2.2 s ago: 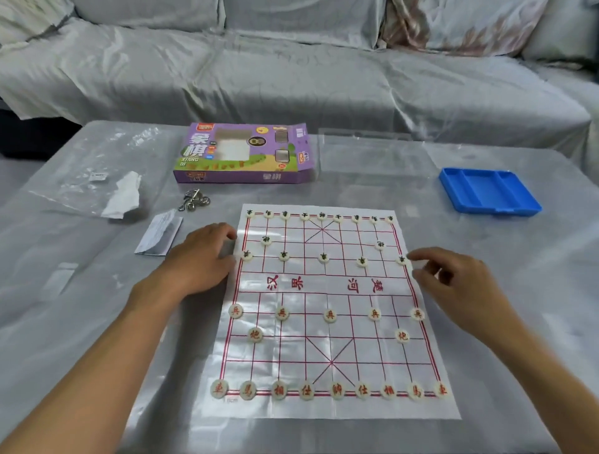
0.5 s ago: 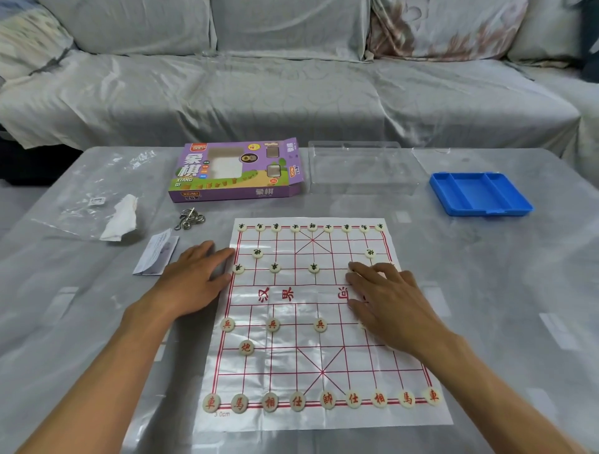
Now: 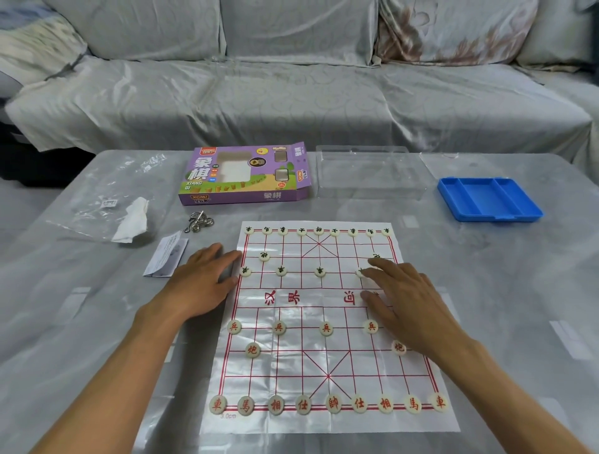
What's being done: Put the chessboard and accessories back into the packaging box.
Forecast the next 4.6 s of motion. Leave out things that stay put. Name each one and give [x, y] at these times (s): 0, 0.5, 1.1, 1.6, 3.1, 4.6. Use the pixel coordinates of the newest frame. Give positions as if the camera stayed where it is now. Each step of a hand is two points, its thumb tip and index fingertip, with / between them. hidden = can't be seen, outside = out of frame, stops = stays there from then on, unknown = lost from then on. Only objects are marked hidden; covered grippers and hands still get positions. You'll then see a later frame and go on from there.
blue plastic case with clear lid: [490, 199] [490, 199] [506, 212] [554, 294] [584, 311] [557, 301]
left hand: [237, 271]/[239, 246] [262, 258]/[265, 230] [401, 266]/[406, 241] [410, 300]/[413, 270] [535, 329]/[535, 320] [540, 347]/[508, 298]
right hand: [365, 290]/[362, 267] [415, 254]/[414, 235] [481, 237]/[472, 240] [486, 314]/[505, 333] outside [571, 324]/[561, 283]

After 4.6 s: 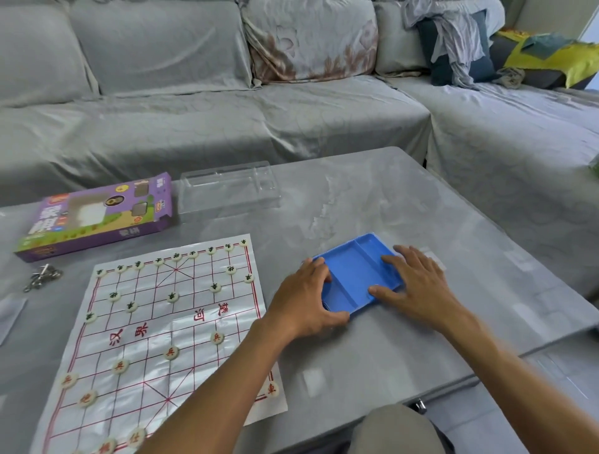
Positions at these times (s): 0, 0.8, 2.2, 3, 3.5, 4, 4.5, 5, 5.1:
blue plastic case with clear lid: [358, 272] [342, 260] [410, 285] [427, 283] [345, 238] [322, 242] [334, 243] [326, 246] [326, 246]
clear plastic packaging tray: [228, 190] [244, 188] [314, 247] [320, 252] [326, 271] [331, 270] [336, 266] stops
left hand: [350, 314]/[329, 279] [273, 224]/[266, 196] [336, 292]/[314, 271] [326, 297]/[316, 276] [328, 312]/[314, 266] [329, 312]/[312, 264] [288, 285]/[276, 244] [5, 301]/[8, 286] [9, 296]/[11, 278]
right hand: [367, 289]/[375, 255] [333, 279]/[332, 275] [365, 296]/[409, 284] [384, 302]/[427, 272] [325, 272]/[345, 229] [303, 263]/[321, 233] [282, 249]/[290, 229] [90, 295]/[88, 280] [71, 306]/[69, 293]

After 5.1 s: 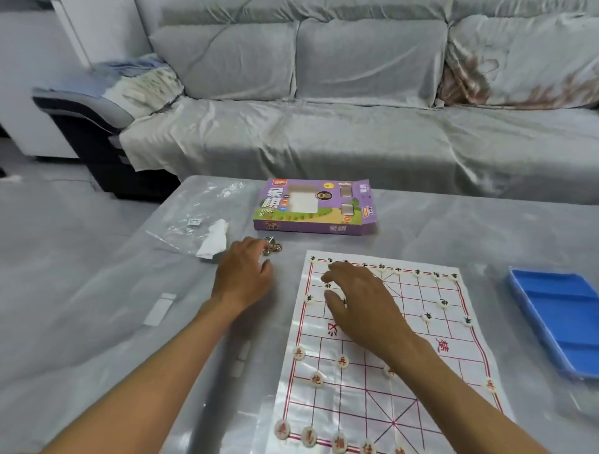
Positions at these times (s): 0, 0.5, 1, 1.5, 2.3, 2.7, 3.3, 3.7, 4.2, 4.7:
metal wire puzzle: [274, 247] [268, 242] [302, 301] [337, 295] [458, 313] outside outside outside stops
metal wire puzzle: [268, 243] [269, 247] [270, 252] [272, 256] [436, 324] outside outside outside outside outside
left hand: [265, 258]/[266, 243] [275, 245]/[274, 242] [282, 264]/[284, 249] [265, 261]/[264, 260] [422, 329]/[446, 319] [594, 358]/outside outside outside outside [570, 363]/[583, 353]
right hand: [327, 290]/[321, 276] [315, 291]/[309, 283] [313, 277]/[293, 282] [330, 269]/[322, 274] [448, 286]/[450, 291] outside outside outside outside outside/[580, 358]

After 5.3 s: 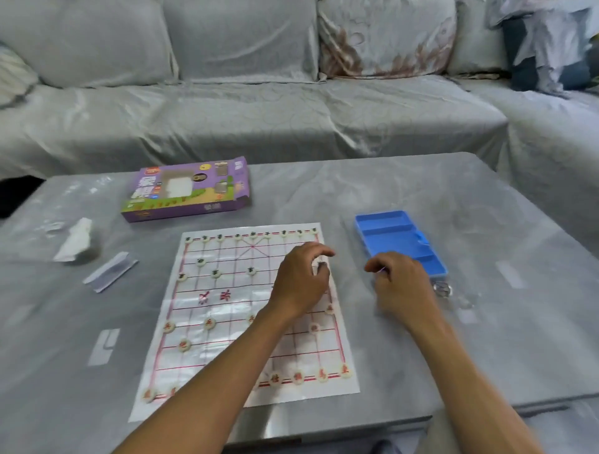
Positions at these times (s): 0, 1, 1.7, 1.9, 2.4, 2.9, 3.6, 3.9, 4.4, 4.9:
blue plastic case with clear lid: [400, 243] [400, 243] [385, 247] [386, 248] [438, 215] [404, 236] [377, 242] [381, 236] stops
purple cardboard chess box: [188, 188] [188, 188] [188, 188] [188, 188] [188, 188] [188, 188] [188, 188] [188, 188] [184, 187] [343, 180]
folded white paper leaflet: [110, 271] [159, 237] [368, 242] [368, 243] [373, 240] [377, 249] hidden hidden hidden hidden
left hand: [311, 263]/[322, 253] [142, 240]/[158, 236] [376, 263]/[365, 231] [376, 265]/[363, 230] [380, 253]/[372, 229] [365, 239]/[366, 228] [367, 254]/[364, 239] [315, 227]/[316, 209] [251, 211]/[245, 198] [347, 212]/[356, 209]
right hand: [382, 272]/[361, 268] [369, 264]/[354, 262] [408, 248]/[419, 245] [403, 242]/[419, 244] [465, 206]/[478, 208] [433, 223]/[441, 225] [390, 249]/[394, 239] [383, 250]/[385, 231] [378, 244]/[380, 224] [436, 268]/[437, 251]

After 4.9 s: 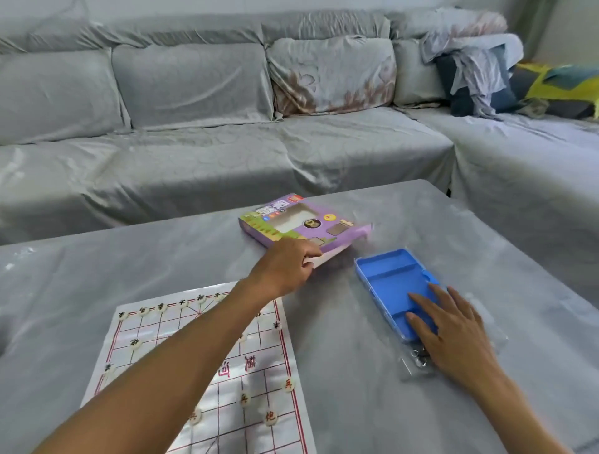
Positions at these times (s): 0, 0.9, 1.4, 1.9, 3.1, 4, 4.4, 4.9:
blue plastic case with clear lid: [402, 291] [436, 316] [443, 326] [424, 349] [387, 285] [364, 272] hidden hidden
clear plastic packaging tray: [418, 314] [445, 338] [452, 348] [446, 371] [411, 344] [384, 321] hidden hidden
purple cardboard chess box: [301, 227] [351, 248] [327, 248] [338, 258] [398, 297] [373, 287] [401, 282] [396, 258]
metal wire puzzle: hidden hidden [526, 371] [520, 381] hidden hidden hidden hidden
metal wire puzzle: [420, 357] [451, 387] [477, 392] [493, 421] hidden hidden hidden hidden
left hand: [309, 263]/[318, 258] [345, 296]/[354, 277] [327, 306]/[345, 269] [323, 320]/[348, 283] [373, 371]/[396, 338] [326, 328]/[359, 299] [333, 289]/[324, 249] [335, 260]/[338, 239]
right hand: [412, 316]/[410, 295] [470, 364]/[482, 354] [493, 370]/[501, 369] [492, 398]/[499, 390] [414, 361]/[415, 354] [431, 321]/[422, 291] [464, 298]/[462, 271] [456, 250]/[455, 240]

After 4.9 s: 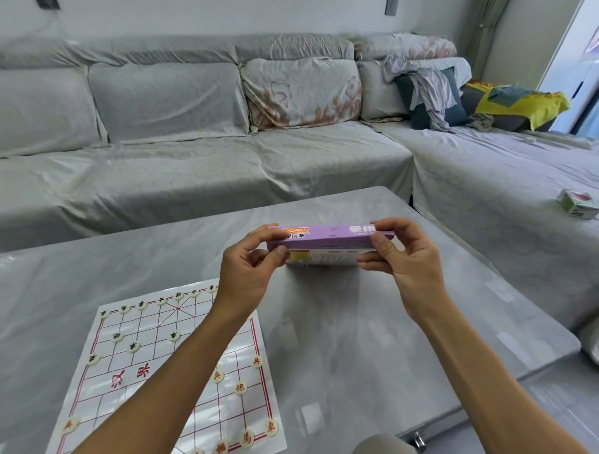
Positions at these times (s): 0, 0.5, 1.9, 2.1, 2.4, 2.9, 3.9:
blue plastic case with clear lid: hidden hidden [353, 271] [358, 270] [369, 263] [367, 241] [359, 203]
purple cardboard chess box: [329, 243] [331, 232] [362, 284] [366, 283] [376, 272] [378, 246] [364, 205]
left hand: [285, 249]/[287, 232] [287, 226]/[293, 212] [341, 337]/[355, 323] [315, 309]/[324, 292] [307, 297]/[317, 282] [304, 284]/[303, 264] [313, 291]/[303, 256]
right hand: [375, 236]/[375, 229] [372, 222]/[373, 218] [372, 327]/[372, 329] [378, 325]/[385, 314] [414, 320]/[405, 301] [344, 275]/[371, 262] [335, 222]/[360, 215]

